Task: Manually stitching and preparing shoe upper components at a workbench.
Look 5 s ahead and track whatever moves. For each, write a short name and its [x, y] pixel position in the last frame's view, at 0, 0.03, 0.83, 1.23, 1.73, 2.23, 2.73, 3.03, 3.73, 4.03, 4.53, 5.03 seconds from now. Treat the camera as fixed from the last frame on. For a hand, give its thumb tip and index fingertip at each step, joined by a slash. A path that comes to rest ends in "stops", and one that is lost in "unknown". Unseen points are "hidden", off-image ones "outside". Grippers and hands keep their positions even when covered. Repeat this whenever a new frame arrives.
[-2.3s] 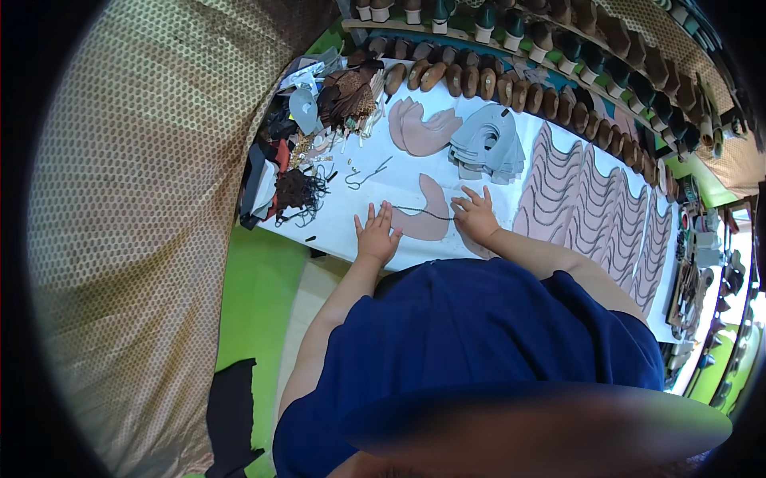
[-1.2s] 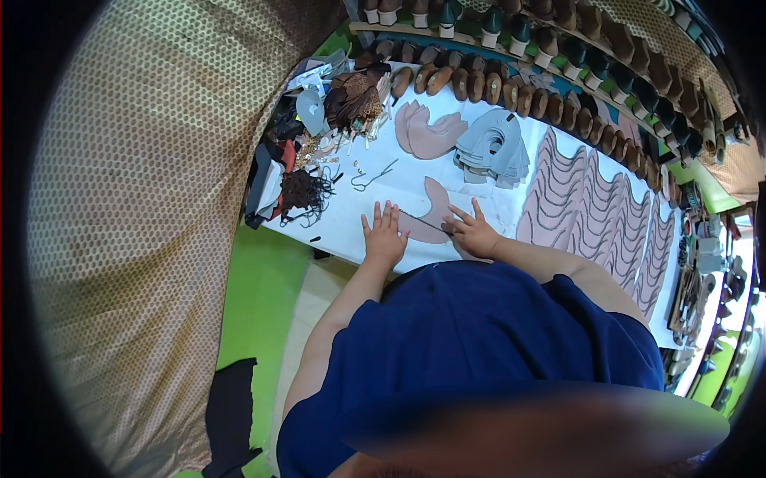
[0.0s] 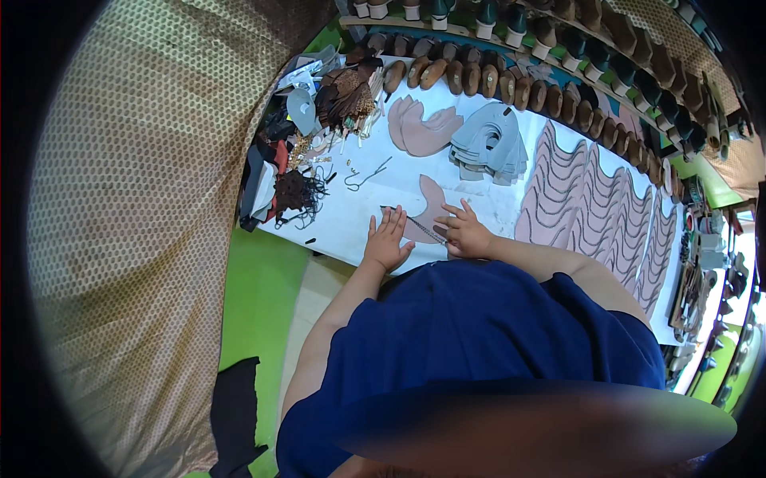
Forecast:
pink U-shaped shoe upper: hidden hidden [428, 226] [429, 227] [429, 227] [429, 228] [423, 228] [412, 234] stops
right hand: [452, 245]/[444, 236] [452, 245]/[444, 236] [457, 235]/[453, 227] [457, 222]/[456, 219] [448, 194]/[441, 178] [451, 199]/[446, 188] [444, 234]/[440, 231] [435, 245]/[429, 236] [453, 202]/[450, 199] [444, 191]/[440, 183] [434, 186]/[430, 179] [443, 212]/[440, 207]

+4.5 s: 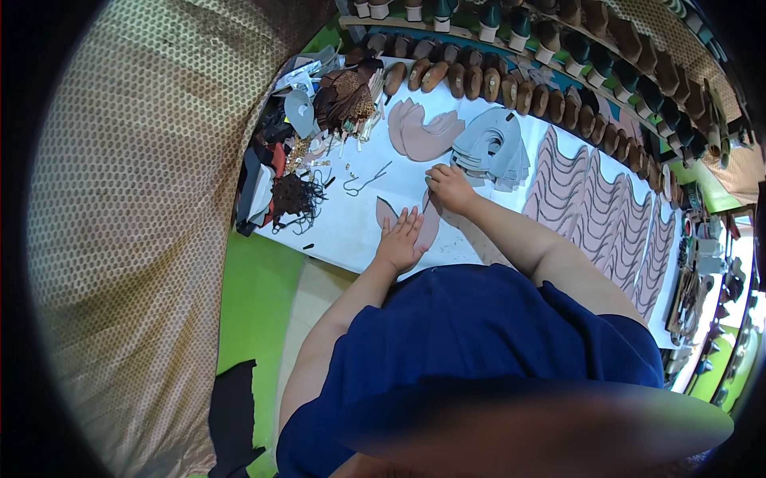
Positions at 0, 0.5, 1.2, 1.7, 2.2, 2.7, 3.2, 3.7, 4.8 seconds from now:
left hand: [425, 247]/[420, 215] [396, 230]/[371, 206] [385, 213]/[367, 196] [423, 247]/[420, 219] [422, 247]/[420, 219] [424, 242]/[419, 211] unknown
right hand: [434, 191]/[430, 184] [443, 218]/[440, 213] [428, 241]/[422, 237] [444, 206]/[443, 203] [432, 200]/[427, 191] [433, 201]/[427, 192] [437, 205]/[432, 195] [438, 204]/[434, 194] [430, 252]/[419, 222]

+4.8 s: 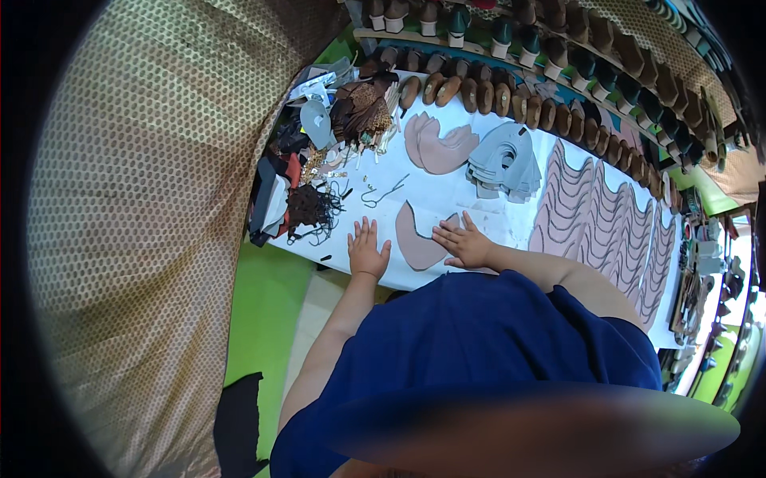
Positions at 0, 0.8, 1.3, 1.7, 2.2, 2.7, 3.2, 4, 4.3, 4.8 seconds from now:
pink U-shaped shoe upper: [418, 252] [415, 251] [416, 250] [417, 250] [417, 250] [419, 252] [584, 284] [612, 304] [609, 318] [607, 315]
thin black tape strip: [423, 235] hidden hidden [419, 232] [421, 230] [422, 243] [516, 269] [614, 295] [611, 308] [610, 306]
right hand: [446, 263]/[435, 234] [423, 255]/[414, 225] [407, 233]/[403, 202] [423, 263]/[420, 226] [419, 271]/[416, 238] [430, 252]/[428, 244] [590, 273]/[587, 261] [604, 314]/[602, 306] [595, 327]/[596, 316] [597, 321]/[598, 316]

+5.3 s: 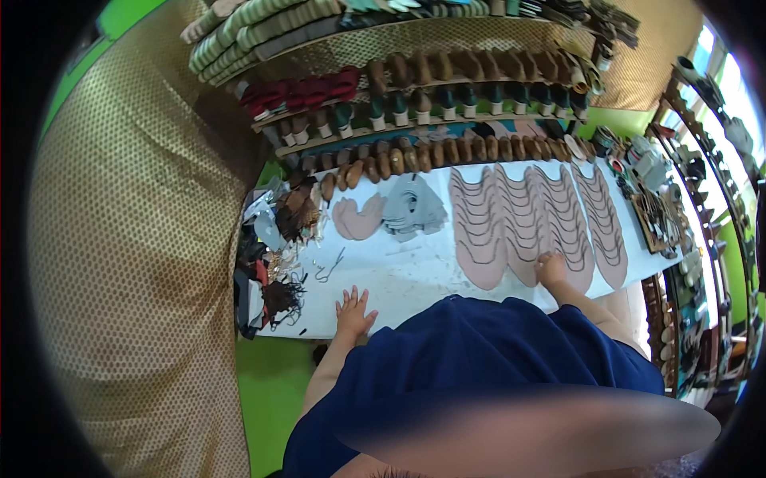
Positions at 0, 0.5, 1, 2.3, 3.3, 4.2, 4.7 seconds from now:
pink U-shaped shoe upper: [364, 225] [364, 225] [363, 222] [379, 284] [400, 295] stops
left hand: [376, 314]/[365, 291] [358, 299]/[348, 275] unknown
right hand: [539, 263]/[539, 263] [377, 256]/[374, 249] [376, 230]/[380, 230] [411, 295]/[406, 292] [446, 294]/[437, 290] [342, 305]/[339, 302] [359, 300]/[356, 297]

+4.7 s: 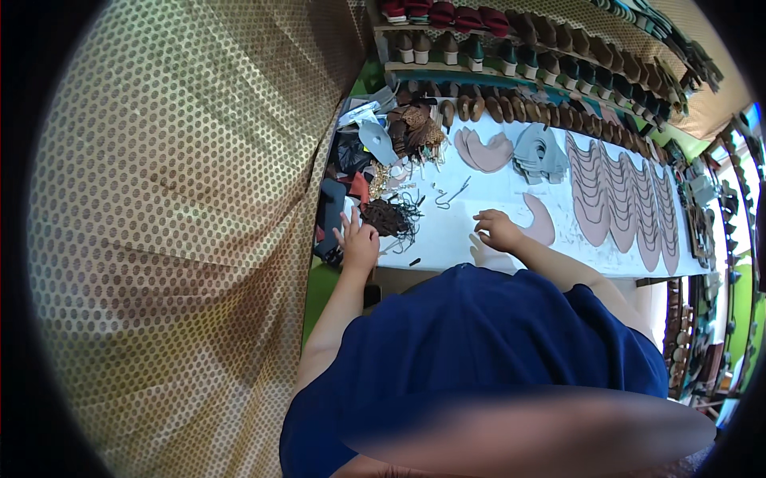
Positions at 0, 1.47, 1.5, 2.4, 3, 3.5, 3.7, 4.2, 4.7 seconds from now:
thin black tape strip: hidden [409, 193] [409, 193] [459, 183] [491, 195] [501, 194] [499, 213] [524, 210] [577, 217]
left hand: [377, 235]/[373, 234] [416, 193]/[408, 179] [418, 194]/[412, 180] [417, 183]/[408, 171] [465, 190]/[467, 186] [483, 183]/[485, 176] [493, 188]/[495, 179] [515, 189]/[517, 178] [488, 215]/[475, 197]
right hand: [482, 235]/[478, 232] [414, 190]/[413, 183] [415, 190]/[414, 184] [455, 166]/[456, 160] [490, 194]/[490, 187] [501, 198]/[501, 191] [504, 199]/[501, 189] [518, 190]/[514, 190] [582, 205]/[582, 203]

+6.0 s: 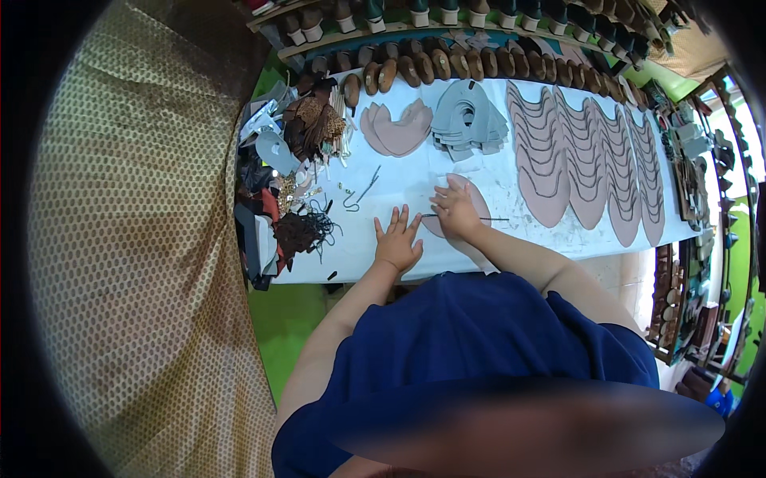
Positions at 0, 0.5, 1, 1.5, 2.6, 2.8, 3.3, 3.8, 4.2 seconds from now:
left hand: [420, 243]/[418, 215] [434, 246]/[430, 215] [428, 243]/[425, 214] [431, 239]/[427, 214] [448, 249]/[443, 216] [449, 249]/[444, 216] [446, 249]/[439, 214] [445, 247]/[443, 217] [450, 241]/[447, 211]
right hand: [437, 211]/[431, 205] [495, 220]/[494, 217] [497, 228]/[498, 228] [496, 236]/[497, 235] [501, 247]/[501, 244] [502, 249]/[503, 246] [505, 241]/[509, 241] [505, 209]/[508, 208] [503, 206]/[503, 199]

